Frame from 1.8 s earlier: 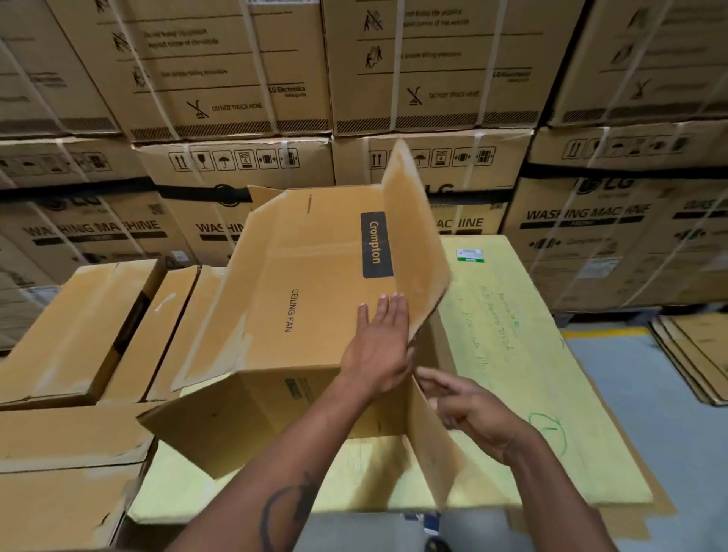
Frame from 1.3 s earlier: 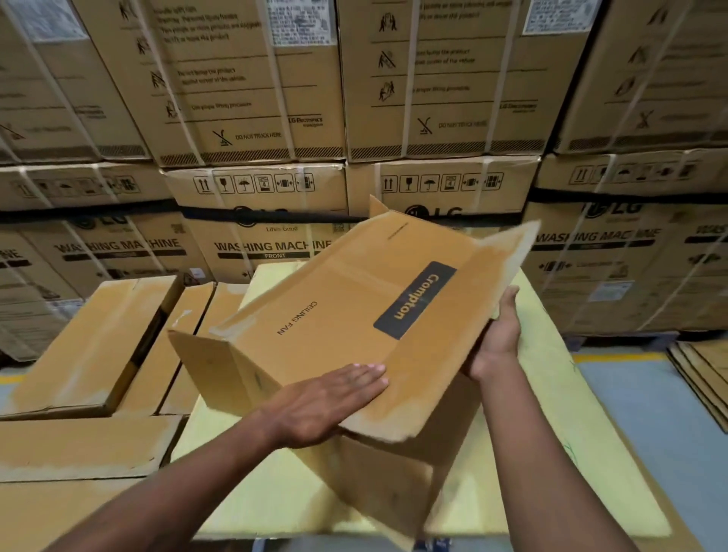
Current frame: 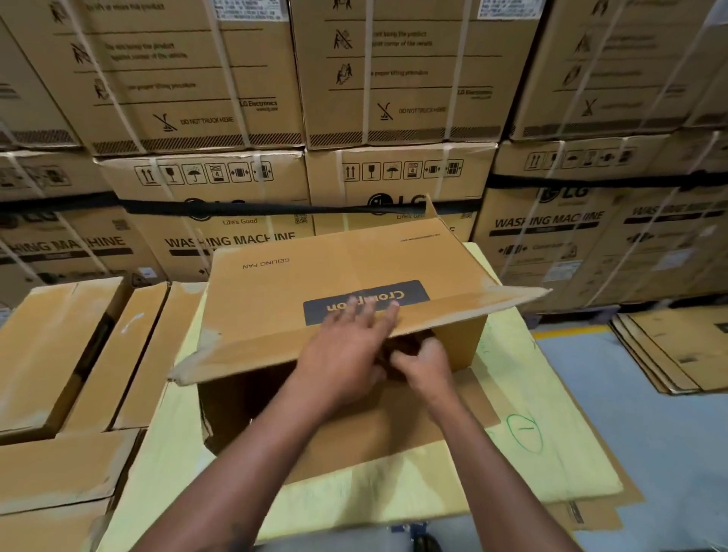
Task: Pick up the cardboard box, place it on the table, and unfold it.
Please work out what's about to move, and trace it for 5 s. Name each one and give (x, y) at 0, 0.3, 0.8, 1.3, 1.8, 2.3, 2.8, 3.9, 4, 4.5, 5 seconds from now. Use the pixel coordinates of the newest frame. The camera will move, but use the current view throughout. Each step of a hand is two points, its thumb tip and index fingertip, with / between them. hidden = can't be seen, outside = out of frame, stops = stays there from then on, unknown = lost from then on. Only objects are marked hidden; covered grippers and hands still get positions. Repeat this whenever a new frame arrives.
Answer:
brown Crompton ceiling fan cardboard box: (347, 336) (351, 330) (350, 344) (351, 318) (334, 325) (347, 341) (340, 360) (348, 411) (350, 414) (354, 413) (371, 386)
left hand: (384, 364)/(397, 301) (398, 297)/(403, 304) (408, 264)/(411, 257) (437, 238)/(436, 238) (448, 249)/(447, 250) (431, 274)/(437, 281) (320, 287)/(308, 265) (305, 405)/(299, 379) (293, 409)/(267, 387) (275, 410)/(230, 413) (290, 371)/(284, 366)
right hand: (378, 353)/(388, 339) (417, 344)/(440, 332) (531, 312)/(544, 313) (488, 237)/(487, 246) (469, 222)/(453, 235) (434, 273)/(436, 276) (451, 280)/(441, 280) (390, 414)/(408, 383) (404, 420)/(443, 399) (428, 415)/(457, 413) (454, 382)/(446, 373)

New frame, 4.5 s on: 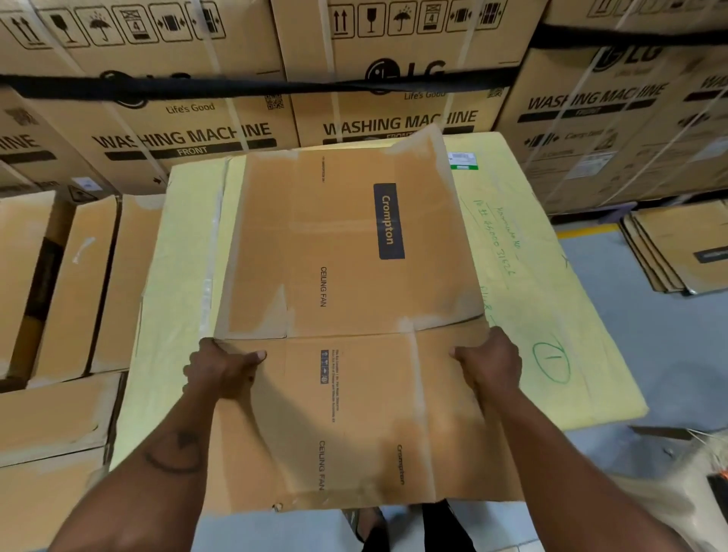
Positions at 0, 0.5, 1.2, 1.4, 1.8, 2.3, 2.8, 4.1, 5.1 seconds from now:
brown Crompton ceiling fan cardboard box: (355, 330) (373, 305) (476, 271) (535, 278) (616, 262) (573, 314) (573, 314) hidden hidden
left hand: (271, 352)/(219, 355) (283, 317)/(275, 311) (498, 273)/(495, 270) (577, 273)/(577, 270) (667, 243)/(669, 244) outside/(698, 221) outside/(711, 210) outside outside
right hand: (448, 351)/(481, 347) (487, 321)/(476, 308) (690, 268)/(687, 272) outside outside outside outside outside/(17, 302) (16, 406)/(72, 387)

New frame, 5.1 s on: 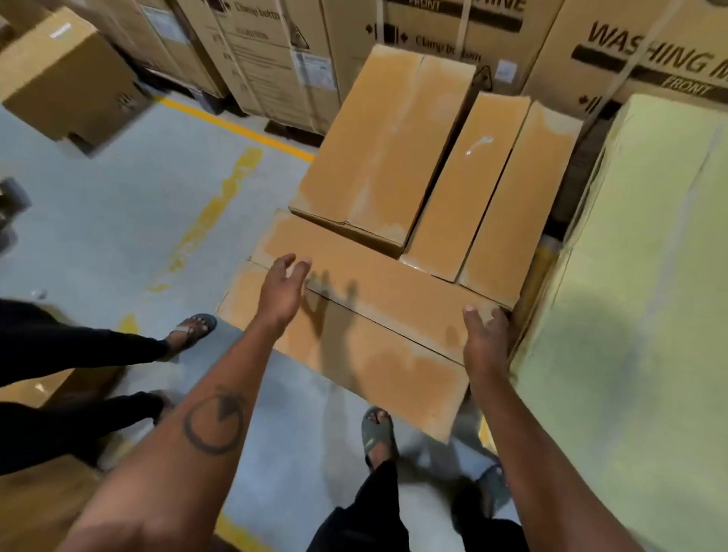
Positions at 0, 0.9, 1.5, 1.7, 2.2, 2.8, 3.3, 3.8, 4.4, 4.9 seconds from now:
brown Crompton ceiling fan cardboard box: (364, 321) (334, 297) (531, 202) outside outside outside outside outside outside outside
left hand: (306, 258)/(296, 256) (212, 230)/(188, 232) outside outside outside outside outside outside outside outside
right hand: (472, 308)/(496, 310) (479, 311)/(473, 335) outside unknown

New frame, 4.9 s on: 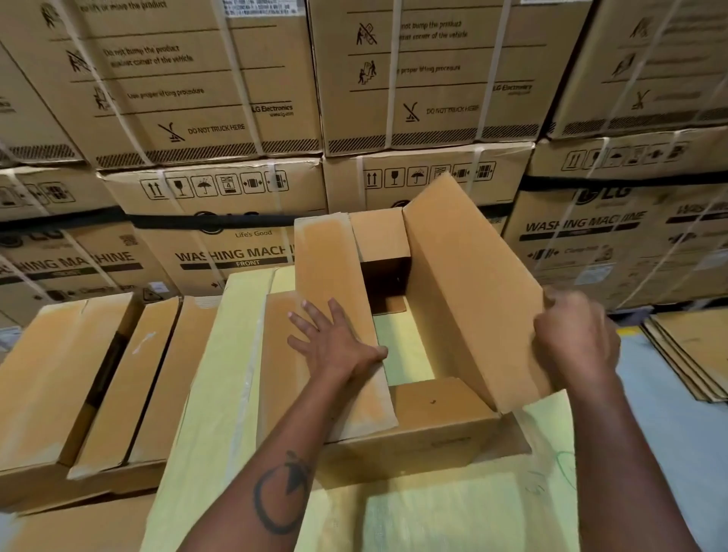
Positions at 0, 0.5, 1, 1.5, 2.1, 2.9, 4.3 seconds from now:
brown Crompton ceiling fan cardboard box: (398, 336) (374, 347) (373, 344) (349, 353) (411, 371) (364, 370) (404, 397)
left hand: (387, 347)/(330, 299) (227, 313)/(263, 314) (265, 366)/(276, 331) (294, 350)/(313, 344) (348, 397)/(354, 382) (422, 439)/(404, 443) (446, 519)/(420, 433)
right hand: (559, 319)/(545, 308) (471, 327)/(476, 331) (373, 392)/(390, 377) (394, 477)/(382, 433) (391, 430)/(377, 414) (437, 411)/(424, 414) (488, 401)/(471, 359)

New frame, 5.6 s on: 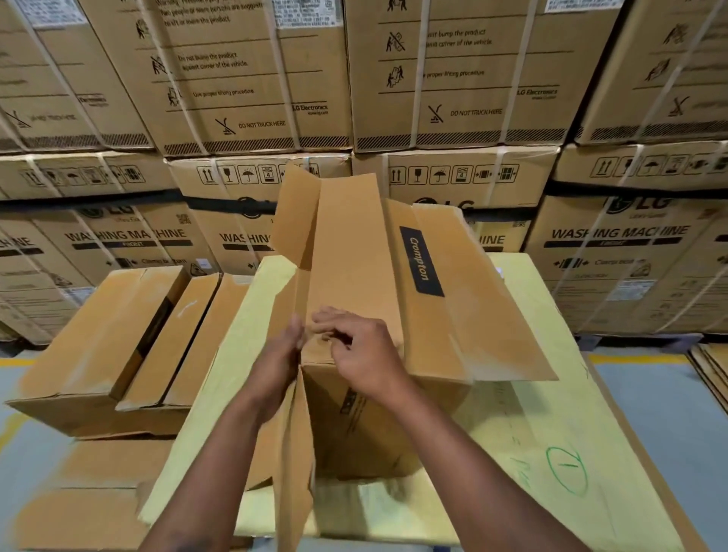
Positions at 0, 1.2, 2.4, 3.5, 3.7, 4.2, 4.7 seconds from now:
brown Crompton ceiling fan cardboard box: (375, 330) (324, 324) (358, 380) (361, 402) (357, 398) (353, 392) (352, 389)
left hand: (303, 313)/(332, 333) (328, 306)/(302, 245) (388, 384)/(366, 360) (316, 379)/(281, 363) (306, 373)/(264, 361) (282, 359)/(260, 369) (285, 356)/(255, 343)
right hand: (332, 341)/(311, 322) (404, 325)/(394, 331) (409, 385)/(430, 396) (425, 415)/(466, 391) (428, 399)/(472, 391) (427, 390)/(460, 389) (367, 408)/(390, 375)

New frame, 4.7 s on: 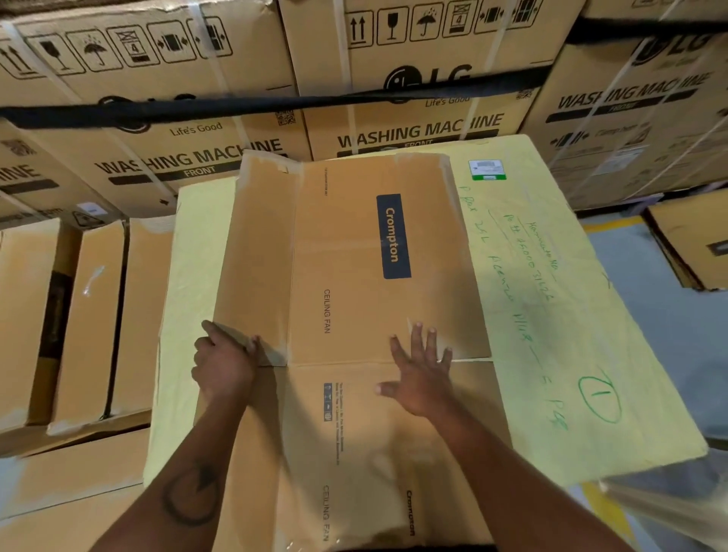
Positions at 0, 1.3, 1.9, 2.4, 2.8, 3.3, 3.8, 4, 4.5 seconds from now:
brown Crompton ceiling fan cardboard box: (353, 359) (363, 356) (421, 343) (611, 323) (723, 278) (663, 297) (614, 313) stops
left hand: (256, 340)/(209, 332) (290, 357)/(223, 348) (308, 318)/(292, 340) (529, 277)/(511, 289) (649, 262)/(636, 272) (633, 294)/(603, 276) outside/(695, 213) outside/(689, 206) (667, 245)/(535, 221)
right hand: (378, 382)/(396, 333) (454, 352)/(481, 342) (534, 317)/(550, 318) outside outside outside outside outside (659, 207)/(633, 185)

